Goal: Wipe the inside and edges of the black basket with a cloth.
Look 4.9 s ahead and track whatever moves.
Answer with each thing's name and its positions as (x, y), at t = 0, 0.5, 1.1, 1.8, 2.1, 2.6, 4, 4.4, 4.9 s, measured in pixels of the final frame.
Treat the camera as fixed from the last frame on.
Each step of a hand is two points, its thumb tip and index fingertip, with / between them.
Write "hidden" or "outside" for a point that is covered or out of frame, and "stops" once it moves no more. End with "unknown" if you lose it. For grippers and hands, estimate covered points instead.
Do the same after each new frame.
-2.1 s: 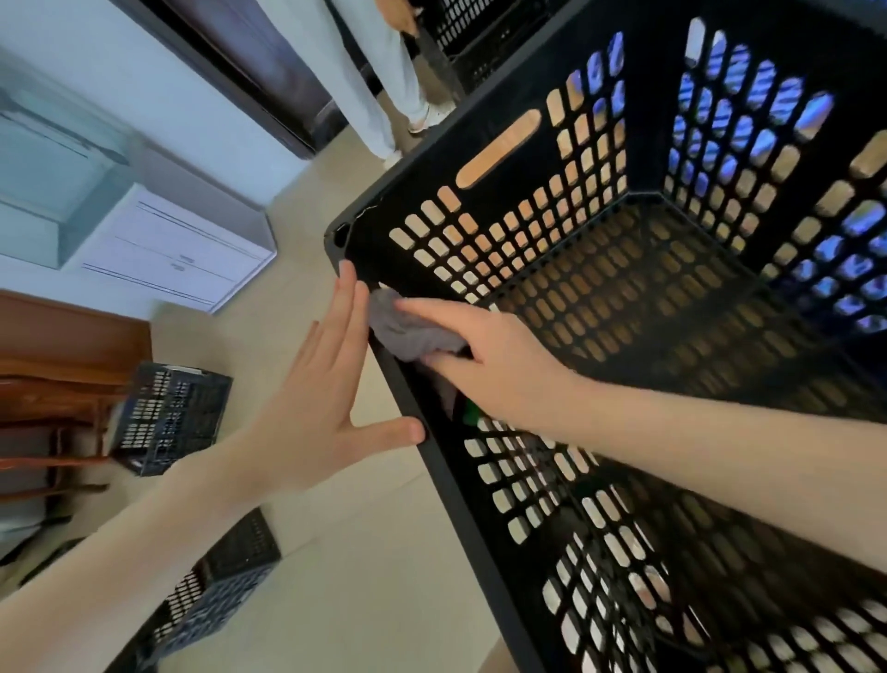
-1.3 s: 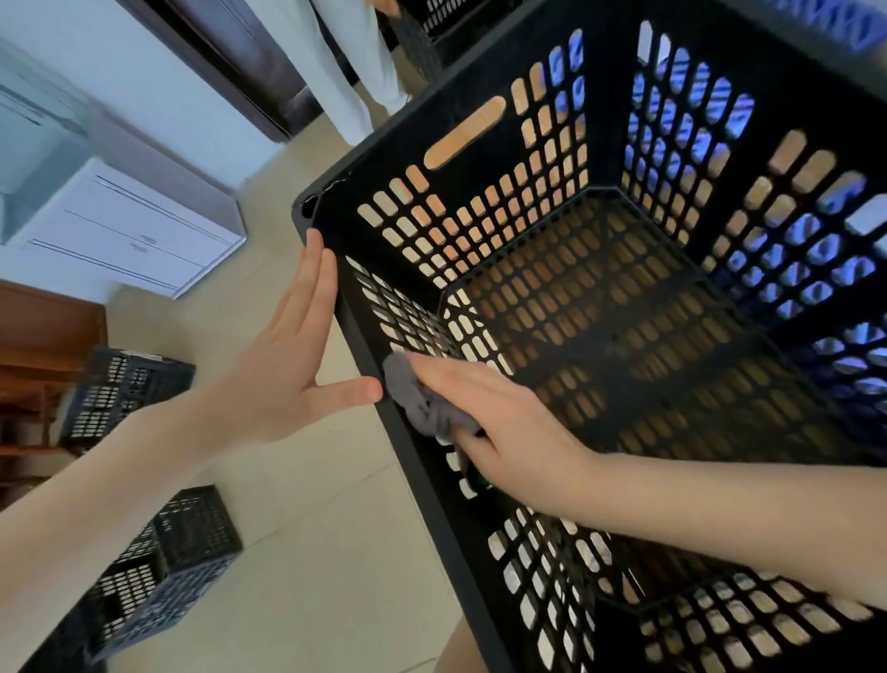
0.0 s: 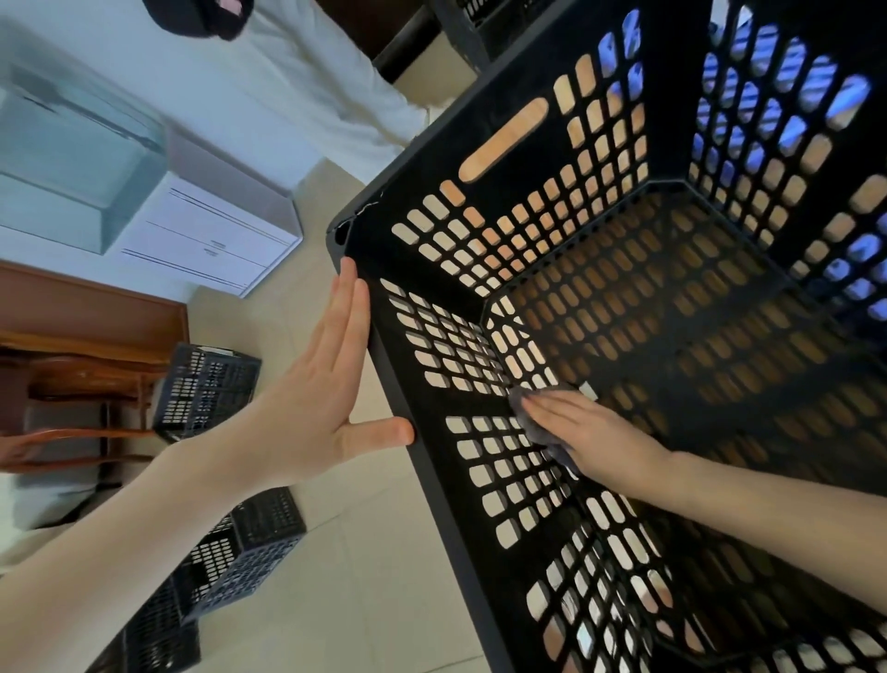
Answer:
gray cloth: (538, 422) (462, 389) (433, 361) (443, 344) (475, 331) (479, 325) (524, 412) (569, 395) (571, 397)
left hand: (425, 429)/(363, 274) (376, 316)/(366, 233) (442, 260)/(432, 179) (448, 257)/(436, 183) (447, 255)/(437, 182) (446, 253)/(435, 184) (422, 256)/(422, 173) (414, 274)/(432, 184) (412, 285)/(445, 222)
right hand: (564, 450)/(523, 401) (491, 415)/(455, 360) (459, 378)/(425, 324) (472, 374)/(442, 319) (493, 357)/(474, 306) (500, 350)/(473, 312) (531, 420)/(507, 384) (580, 393)/(552, 347) (583, 397)/(577, 322)

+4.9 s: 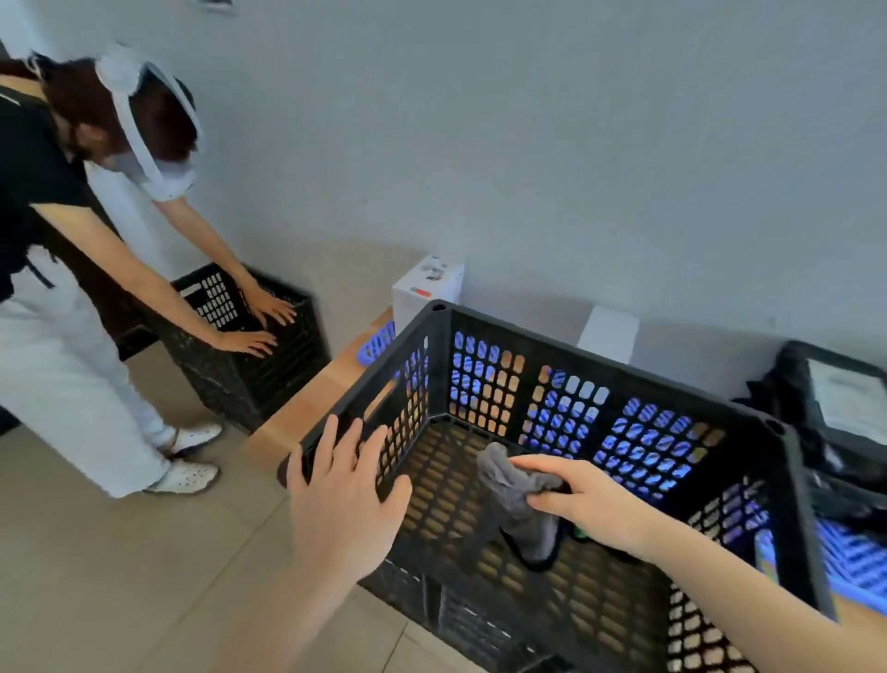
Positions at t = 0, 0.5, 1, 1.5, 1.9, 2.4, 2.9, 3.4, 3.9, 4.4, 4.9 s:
gray cloth: (520, 502) (547, 461) (592, 494) (593, 559) (699, 588) outside outside outside outside outside (570, 637)
left hand: (401, 476)/(381, 441) (451, 465)/(428, 429) (538, 451)/(568, 422) (555, 515)/(623, 483) (665, 526)/(748, 530) (721, 568)/(826, 563) (741, 576)/(827, 558) (740, 575)/(826, 557) (741, 579)/(826, 557) stops
right hand: (526, 497)/(501, 460) (555, 458)/(543, 419) (602, 496)/(622, 463) (596, 577)/(636, 533) (695, 623)/(749, 569) outside/(721, 664) outside outside outside outside (593, 639)/(574, 624)

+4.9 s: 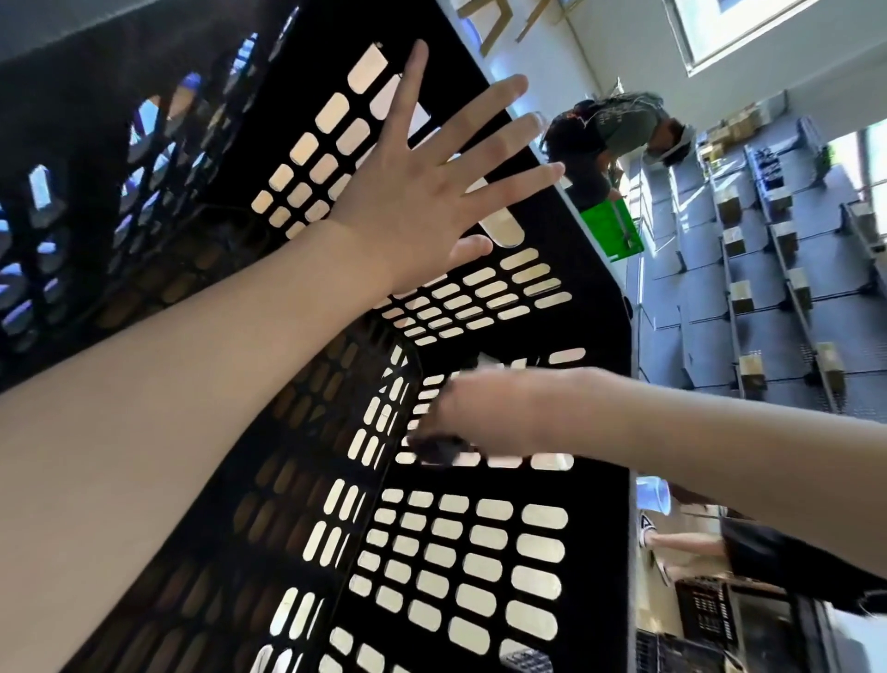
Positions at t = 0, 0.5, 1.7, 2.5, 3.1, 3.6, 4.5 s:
gray cloth: (441, 441) (476, 469) (570, 527) outside (545, 505) (405, 521) (352, 572)
left hand: (500, 243)/(561, 149) (493, 241)/(560, 152) (491, 240)/(561, 154) (497, 244)/(559, 156) (491, 238)/(554, 150) (489, 237)/(553, 152) (484, 231)/(551, 151)
right hand: (453, 418)/(410, 425) (515, 473)/(465, 494) (637, 620)/(573, 595) outside (563, 533)/(493, 519) (402, 509)/(388, 497) (369, 542)/(319, 551)

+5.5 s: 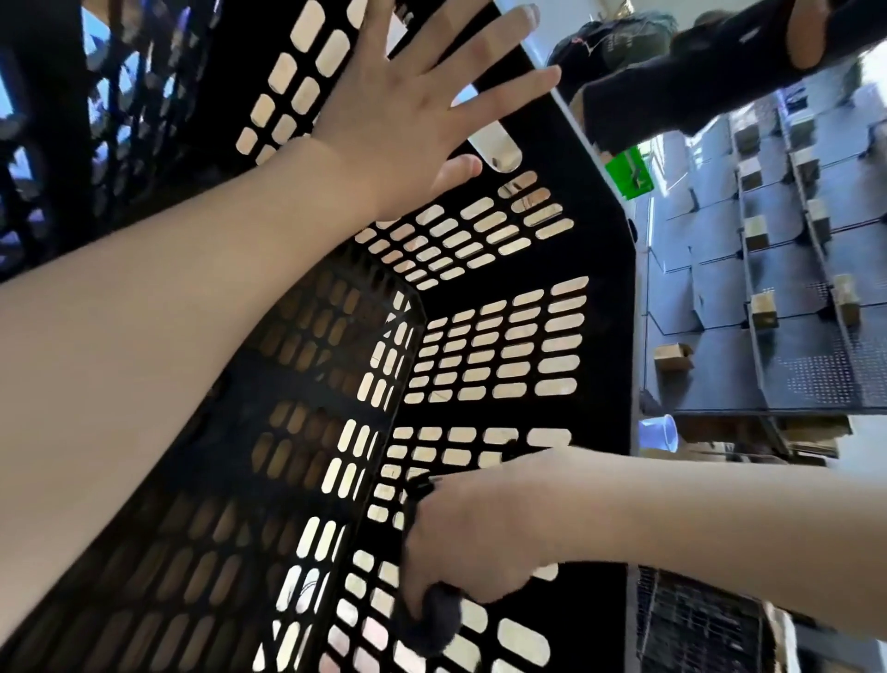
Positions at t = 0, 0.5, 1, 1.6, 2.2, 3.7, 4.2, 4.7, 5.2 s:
gray cloth: hidden hidden (477, 641) (525, 579) (260, 532) (167, 672) outside (261, 658) outside
left hand: (482, 147)/(547, 46) (487, 169)/(551, 50) (256, 246)/(281, 90) unknown

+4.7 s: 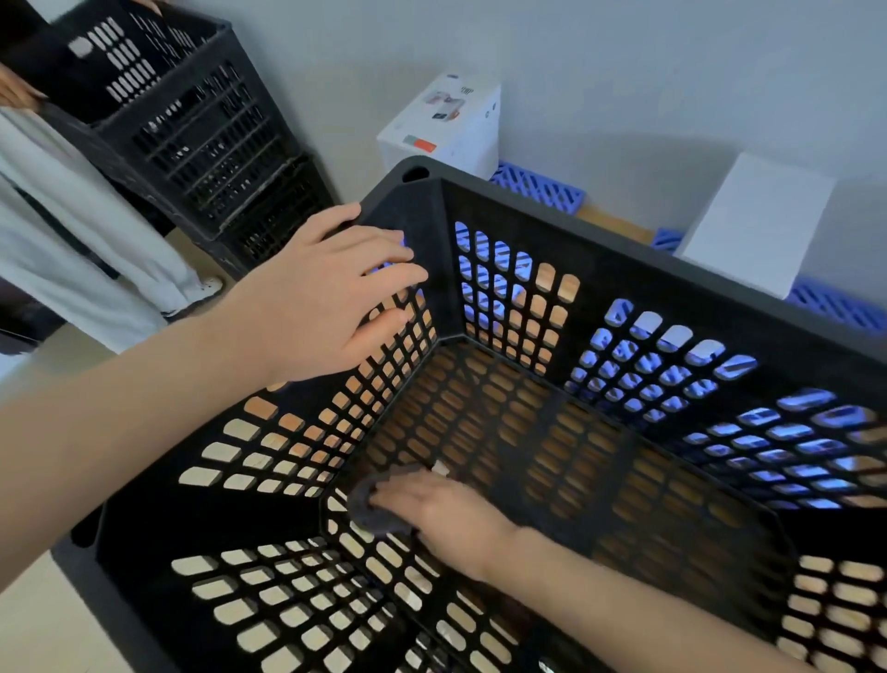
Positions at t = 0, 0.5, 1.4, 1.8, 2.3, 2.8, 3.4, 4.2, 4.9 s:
gray cloth: (380, 502) (463, 387) (476, 406) (416, 512) (469, 474) (508, 400) (450, 595) (506, 471) (618, 442)
left hand: (402, 306)/(414, 271) (402, 307)/(415, 272) (403, 304)/(416, 268) (400, 303)/(412, 269) (403, 300)/(413, 263) (400, 303)/(419, 255) (402, 303)/(423, 253) (402, 305)/(422, 253) (515, 299)/(539, 216)
right hand: (415, 513)/(375, 489) (469, 416)/(452, 376) (484, 445)/(466, 399) (448, 547)/(406, 511) (488, 536)/(459, 486) (541, 436)/(515, 387) (486, 643)/(448, 616) (526, 520)/(491, 466) (646, 523)/(622, 449)

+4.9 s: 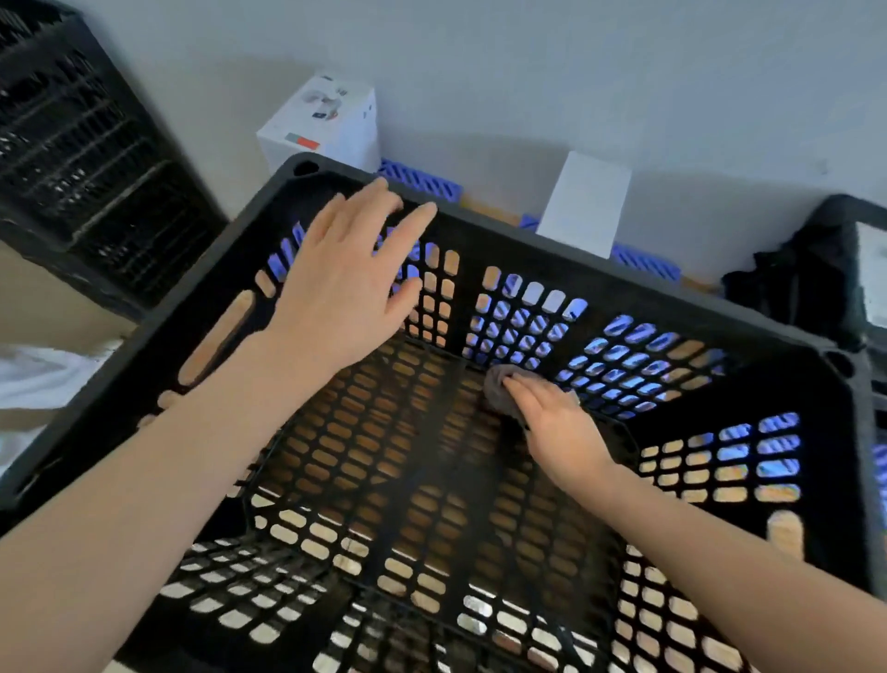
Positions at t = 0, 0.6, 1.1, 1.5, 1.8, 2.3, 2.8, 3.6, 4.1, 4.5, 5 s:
gray cloth: (509, 390) (480, 566) (466, 376) (453, 512) (429, 507) (452, 422) (421, 543) (501, 553) (540, 432) (563, 460) (540, 518)
left hand: (409, 273)/(420, 203) (434, 296)/(464, 205) (436, 297)/(464, 205) (433, 298)/(466, 202) (433, 297)/(466, 202) (429, 296)/(466, 202) (434, 297)/(465, 202) (432, 294)/(465, 202) stops
right hand: (536, 449)/(512, 395) (512, 589)/(461, 562) (494, 404)/(465, 362) (480, 556)/(434, 522) (466, 516)/(422, 496) (469, 460)/(441, 430) (466, 558)/(412, 527) (546, 592)/(483, 553) (579, 479)/(543, 421) (582, 498)/(546, 443) (582, 543)/(529, 493)

